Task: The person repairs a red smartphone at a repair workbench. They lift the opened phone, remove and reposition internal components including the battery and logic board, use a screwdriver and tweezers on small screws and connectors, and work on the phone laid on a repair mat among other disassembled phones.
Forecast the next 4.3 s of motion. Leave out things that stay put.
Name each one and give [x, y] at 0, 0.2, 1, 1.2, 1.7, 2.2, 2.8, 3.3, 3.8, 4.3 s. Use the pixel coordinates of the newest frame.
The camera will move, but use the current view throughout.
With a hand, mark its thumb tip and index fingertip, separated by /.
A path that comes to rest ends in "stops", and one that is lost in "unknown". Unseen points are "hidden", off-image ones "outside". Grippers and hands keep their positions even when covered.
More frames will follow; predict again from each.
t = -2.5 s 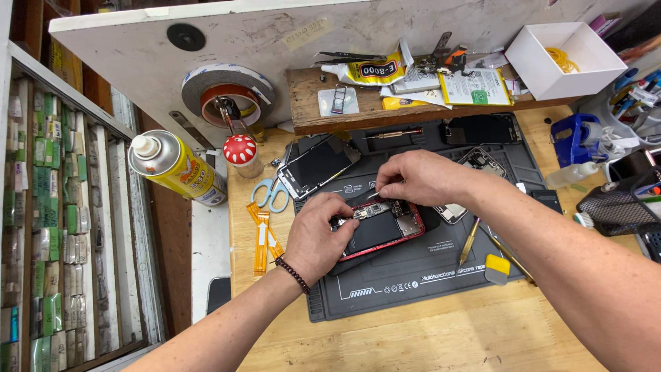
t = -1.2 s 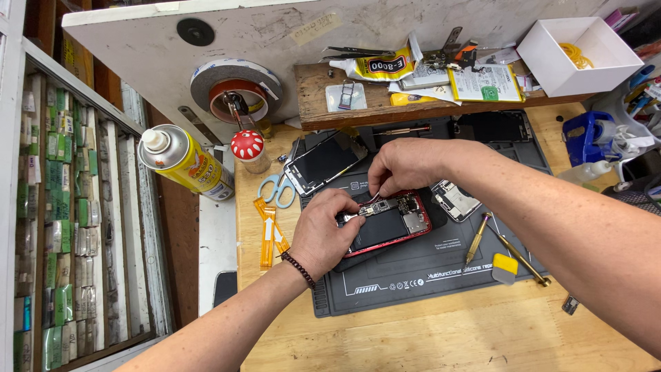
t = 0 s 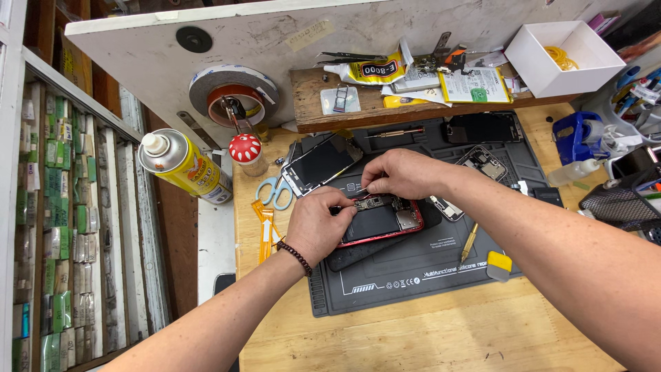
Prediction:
metal tweezers: [370, 190] [371, 191] [377, 187] [385, 184] [383, 227] [422, 220] [443, 213] [450, 225] [419, 211] [421, 208]
left hand: [352, 210]/[350, 206] [353, 211]/[351, 208] [355, 210]/[353, 205] [352, 210]/[351, 203] [353, 212]/[351, 201] [377, 206]/[360, 197] [385, 207]/[368, 196] [382, 201]/[375, 195] [390, 214]/[381, 197] [390, 216]/[379, 199]
right hand: [368, 194]/[367, 190] [371, 196]/[367, 191] [380, 191]/[377, 184] [387, 188]/[387, 179] [382, 231]/[380, 217] [417, 220]/[416, 211] [437, 211]/[435, 206] [441, 226]/[440, 214] [416, 210]/[416, 203] [418, 207]/[418, 201]

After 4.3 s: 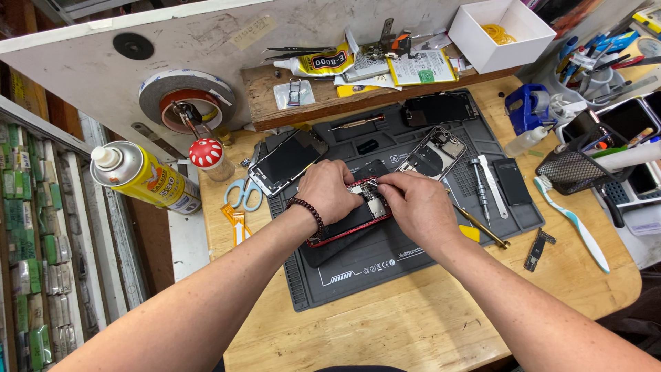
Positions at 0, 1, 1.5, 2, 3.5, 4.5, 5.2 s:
metal tweezers: [384, 187] [400, 208] [399, 208] [398, 208] [398, 211] [411, 215] [401, 222]
left hand: [357, 200]/[346, 185] [364, 191]/[348, 188] [364, 199]/[348, 187] [366, 196]/[348, 187] [362, 192]/[348, 187] [358, 196]/[341, 184] [362, 237]/[363, 196]
right hand: [381, 187]/[381, 181] [393, 208]/[395, 202] [390, 208]/[393, 204] [390, 206]/[391, 203] [392, 211]/[391, 203] [406, 213]/[406, 206] [392, 219]/[397, 213]

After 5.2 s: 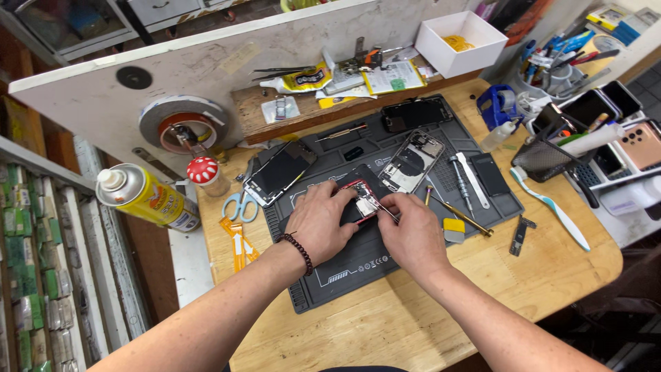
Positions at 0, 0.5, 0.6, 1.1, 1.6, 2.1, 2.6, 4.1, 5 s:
metal tweezers: [389, 213] [390, 207] [392, 204] [390, 200] [390, 198] [390, 198] [390, 201] [387, 207] [381, 206]
left hand: [355, 229]/[353, 193] [360, 201]/[347, 186] [360, 199]/[348, 184] [365, 196]/[352, 189] [362, 197]/[350, 184] [357, 201]/[355, 191] [353, 201]/[356, 191] [352, 223]/[352, 203] [352, 222]/[352, 200]
right hand: [381, 211]/[385, 206] [383, 209]/[383, 202] [384, 206]/[383, 198] [385, 200]/[383, 193] [386, 200]/[384, 193] [384, 199]/[382, 192] [384, 204]/[383, 196] [383, 206]/[380, 203] [376, 210]/[378, 202]

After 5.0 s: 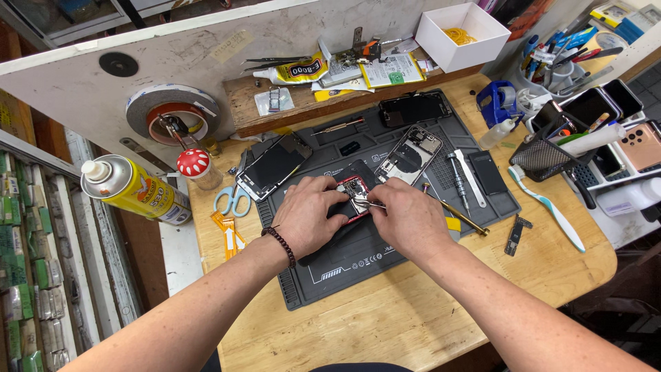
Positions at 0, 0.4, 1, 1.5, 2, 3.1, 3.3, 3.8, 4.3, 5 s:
metal tweezers: [376, 205] [379, 204] [369, 211] [367, 216] [368, 221] [378, 218] [400, 213] [396, 241] [383, 247] [373, 251]
left hand: [346, 220]/[346, 198] [344, 220]/[344, 198] [345, 220]/[345, 197] [345, 220]/[345, 197] [345, 221]/[351, 189] [345, 222]/[346, 188] [344, 223]/[326, 170] [338, 233]/[322, 183] [344, 226]/[342, 185] [345, 226]/[343, 183]
right hand: [371, 208]/[373, 200] [373, 206]/[373, 199] [367, 212]/[368, 206] [361, 220]/[361, 209] [364, 226]/[362, 207] [373, 225]/[372, 207] [392, 219]/[396, 201] [387, 227]/[391, 224] [383, 235]/[393, 238] [373, 199]/[371, 187]

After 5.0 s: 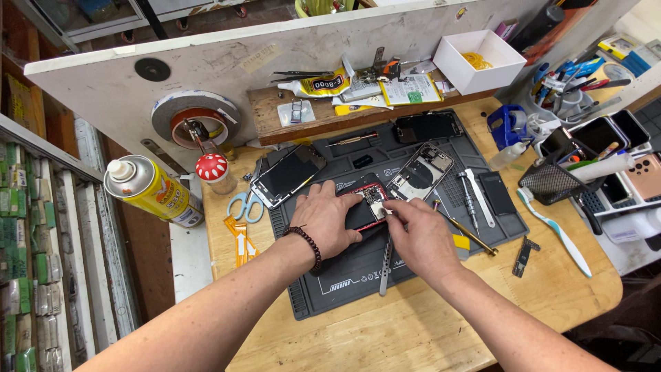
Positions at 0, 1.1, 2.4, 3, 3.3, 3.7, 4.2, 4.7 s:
metal tweezers: [386, 265] [386, 265] [411, 233] [395, 222] stops
left hand: [359, 240]/[358, 197] [360, 241]/[358, 197] [365, 221]/[350, 180] [366, 201]/[354, 194] [366, 203]/[352, 194] [367, 204]/[352, 194] [369, 205]/[349, 189] [367, 205]/[348, 190]
right hand: [388, 215]/[386, 203] [381, 219]/[376, 202] [403, 232]/[400, 217] [386, 221]/[384, 211] stops

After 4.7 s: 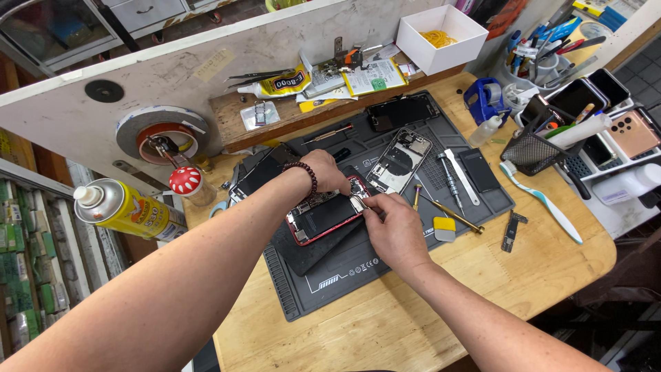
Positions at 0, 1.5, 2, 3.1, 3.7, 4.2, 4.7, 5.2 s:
metal tweezers: [375, 210] [372, 211] [372, 211] [370, 207] [362, 175] stops
left hand: [349, 195]/[330, 183] [349, 195]/[330, 183] [348, 195]/[331, 183] [349, 195]/[329, 184] [337, 236]/[324, 189] [336, 235]/[324, 194] [340, 194]/[326, 176] [345, 189]/[337, 183]
right hand: [366, 211]/[365, 204] [365, 211]/[364, 206] [366, 212]/[363, 206] [364, 210]/[362, 203] [351, 195]/[363, 192] stops

